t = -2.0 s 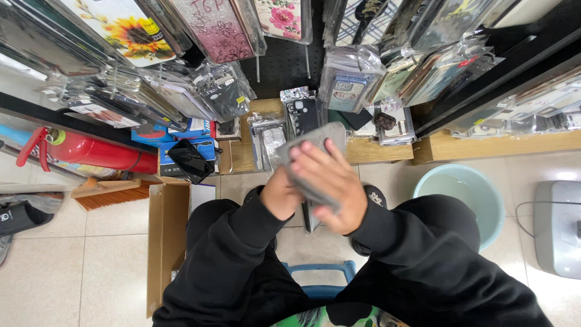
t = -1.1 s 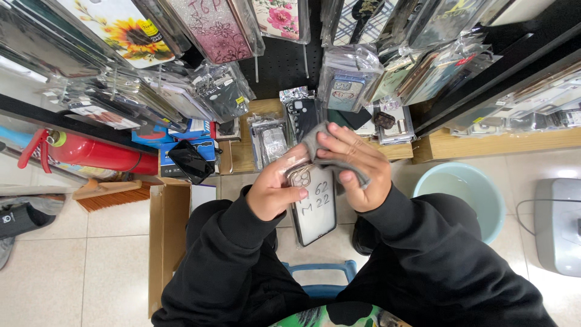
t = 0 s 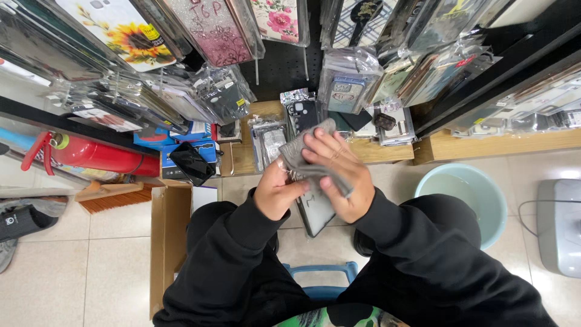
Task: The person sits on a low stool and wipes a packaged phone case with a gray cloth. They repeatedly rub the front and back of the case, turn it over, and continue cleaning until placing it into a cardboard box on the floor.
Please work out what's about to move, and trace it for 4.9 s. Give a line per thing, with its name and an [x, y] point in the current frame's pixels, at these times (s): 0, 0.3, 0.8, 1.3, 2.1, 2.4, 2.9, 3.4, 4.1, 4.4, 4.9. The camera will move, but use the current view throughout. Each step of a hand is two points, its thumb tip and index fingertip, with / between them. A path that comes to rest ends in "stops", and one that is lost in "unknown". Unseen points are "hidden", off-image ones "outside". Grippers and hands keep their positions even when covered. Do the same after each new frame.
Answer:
clear phone case in plastic bag: [311, 195] [314, 202] [304, 189] [316, 192] [316, 203] [316, 211] [305, 195] [293, 170] [305, 172] [262, 152] [318, 186]
gray cloth: [313, 156] [307, 162] [345, 146] [331, 146] [311, 151] [309, 157] [336, 156] [341, 159] [351, 145] [305, 177] [340, 138]
left hand: [313, 182]/[314, 148] [325, 194]/[322, 148] [297, 182]/[301, 133] [319, 187]/[315, 141] [309, 184]/[310, 153] [320, 188]/[325, 156] [296, 179]/[297, 133] [272, 147]/[276, 123] [276, 140]/[303, 130] [229, 124]/[255, 114] [303, 155]/[321, 142]
right hand: [324, 182]/[302, 152] [316, 193]/[293, 169] [364, 124]/[340, 126] [327, 147]/[318, 129] [317, 188]/[297, 153] [306, 205]/[286, 165] [350, 158]/[325, 146] [353, 162]/[317, 126] [371, 138]/[363, 121] [304, 208]/[298, 167] [337, 146]/[336, 110]

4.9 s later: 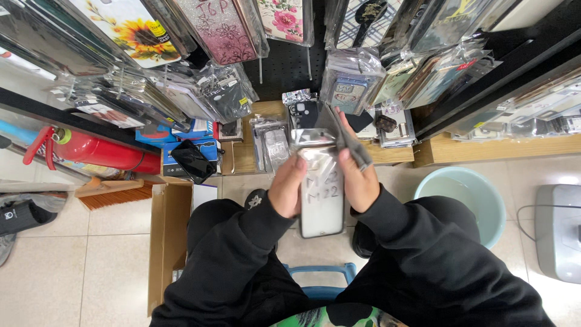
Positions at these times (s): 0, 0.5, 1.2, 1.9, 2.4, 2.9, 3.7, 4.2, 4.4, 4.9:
clear phone case in plastic bag: [320, 185] [295, 163] [336, 190] [296, 155] [319, 169] [269, 134] [310, 150] [318, 133] [333, 189] [315, 150]
gray cloth: [343, 138] [337, 156] [346, 133] [316, 178] [358, 139] [297, 202] [368, 131] [318, 165] [338, 146] [368, 131]
left hand: [307, 154]/[325, 142] [272, 145]/[287, 130] [349, 184]/[346, 141] [293, 155]/[284, 124] [332, 175]/[316, 138] [277, 139]/[253, 113] [309, 156]/[306, 135] [291, 145]/[323, 134] [335, 178]/[334, 142] [311, 155]/[312, 124]
right hand: [341, 145]/[340, 110] [336, 190]/[317, 139] [358, 134]/[337, 110] [311, 195]/[304, 151] [378, 137]/[354, 120] [303, 218]/[291, 178] [389, 143]/[373, 101] [298, 192]/[295, 146] [331, 159]/[329, 116] [375, 124]/[372, 111]

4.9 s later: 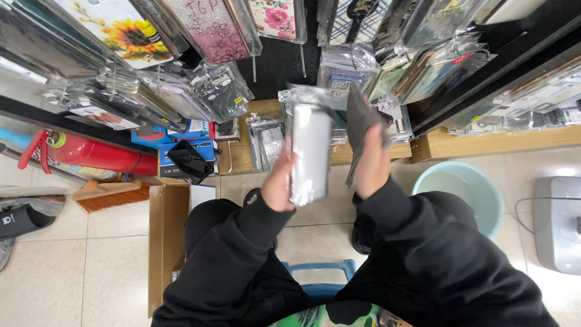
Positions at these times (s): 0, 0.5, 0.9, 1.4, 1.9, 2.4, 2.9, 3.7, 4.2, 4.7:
clear phone case in plastic bag: [310, 148] [301, 131] [339, 181] [257, 123] [308, 152] [292, 136] [310, 147] [309, 183] [300, 199] [309, 201]
gray cloth: [362, 127] [301, 172] [348, 131] [313, 180] [332, 145] [357, 136] [315, 150] [318, 156] [309, 169] [316, 168]
left hand: [305, 153]/[306, 122] [273, 143]/[309, 128] [347, 197]/[339, 154] [236, 131]/[243, 106] [297, 158]/[312, 133] [276, 135]/[287, 112] [287, 144]/[319, 131] [312, 162]/[317, 135] [317, 190]/[322, 177] [321, 191]/[324, 169]
right hand: [369, 120]/[366, 107] [296, 197]/[290, 149] [356, 132]/[342, 97] [312, 209]/[298, 160] [325, 161]/[322, 118] [367, 139]/[342, 103] [300, 179]/[294, 135] [320, 202]/[292, 151] [306, 223]/[278, 182] [323, 211]/[294, 178]

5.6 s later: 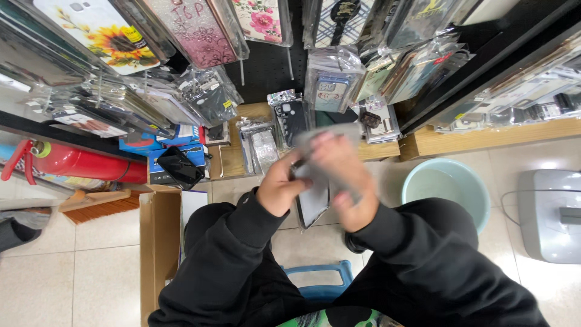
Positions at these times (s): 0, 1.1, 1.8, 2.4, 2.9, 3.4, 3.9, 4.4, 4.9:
clear phone case in plastic bag: [310, 189] [296, 169] [297, 161] [301, 181] [300, 188] [296, 180] [287, 162] [308, 180] [272, 151]
gray cloth: [327, 159] [326, 125] [300, 126] [302, 128] [298, 138] [313, 133] [331, 128] [322, 129] [330, 127]
left hand: [314, 181]/[320, 150] [289, 168]/[297, 126] [300, 159]/[301, 117] [305, 164]/[308, 132] [305, 173]/[309, 139] [294, 169]/[296, 138] [285, 157]/[284, 113] [309, 188]/[307, 133] [233, 112]/[256, 94]
right hand: [344, 200]/[310, 150] [340, 135]/[311, 122] [297, 133]/[295, 103] [297, 159]/[278, 127] [292, 181]/[269, 153] [326, 141]/[302, 136] [332, 124]/[307, 116] [318, 121]/[306, 104] [337, 135]/[317, 108]

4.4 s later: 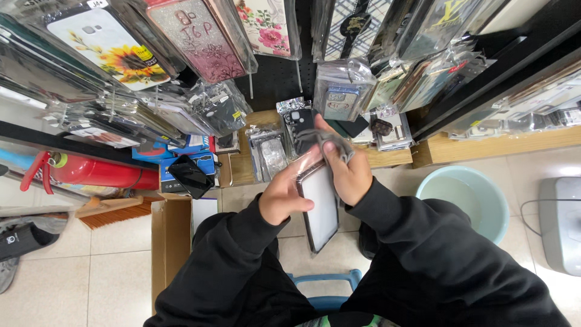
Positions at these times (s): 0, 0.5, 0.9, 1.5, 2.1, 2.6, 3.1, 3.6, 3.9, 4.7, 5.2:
clear phone case in plastic bag: [317, 198] [280, 170] [282, 158] [327, 201] [271, 151] [312, 179] [290, 146] [326, 204] [305, 169] [318, 196] [287, 152]
gray cloth: [330, 147] [339, 147] [289, 188] [338, 131] [300, 182] [336, 140] [291, 183] [324, 140] [349, 138] [318, 147] [337, 142]
left hand: [318, 207]/[316, 151] [242, 131]/[265, 112] [235, 129]/[273, 118] [329, 190]/[327, 143] [242, 141]/[275, 126] [289, 173]/[301, 167] [245, 142]/[290, 133] [326, 183]/[335, 150] [293, 156]/[309, 137] [311, 167]/[319, 139] [280, 147]/[276, 121]
right hand: [326, 139]/[315, 122] [346, 156]/[326, 126] [278, 227]/[263, 188] [346, 114]/[334, 108] [301, 202]/[291, 161] [346, 136]/[320, 118] [274, 226]/[267, 176] [326, 140]/[311, 116] [356, 120]/[331, 94] [317, 152]/[309, 115] [356, 114]/[356, 132]

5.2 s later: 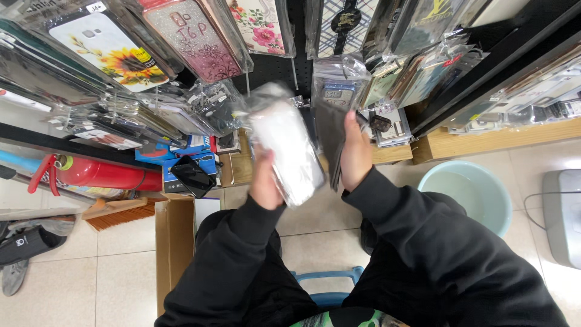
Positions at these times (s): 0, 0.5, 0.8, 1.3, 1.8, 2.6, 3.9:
clear phone case in plastic bag: [284, 148] [270, 146] [256, 146] [223, 140] [262, 145] [292, 150] [298, 175]
gray cloth: [334, 138] [330, 134] [318, 152] [292, 181] [330, 143] [308, 162] [324, 142]
left hand: [276, 143]/[273, 118] [305, 163]/[292, 144] [295, 155]/[282, 140] [266, 134]/[258, 132] [302, 156]/[281, 132] [263, 141]/[304, 145] [296, 169]/[298, 137]
right hand: [351, 110]/[353, 128] [337, 121]/[330, 102] [327, 146]/[317, 117] [284, 193]/[273, 173] [319, 138]/[318, 124] [283, 208]/[267, 169] [320, 132]/[311, 130]

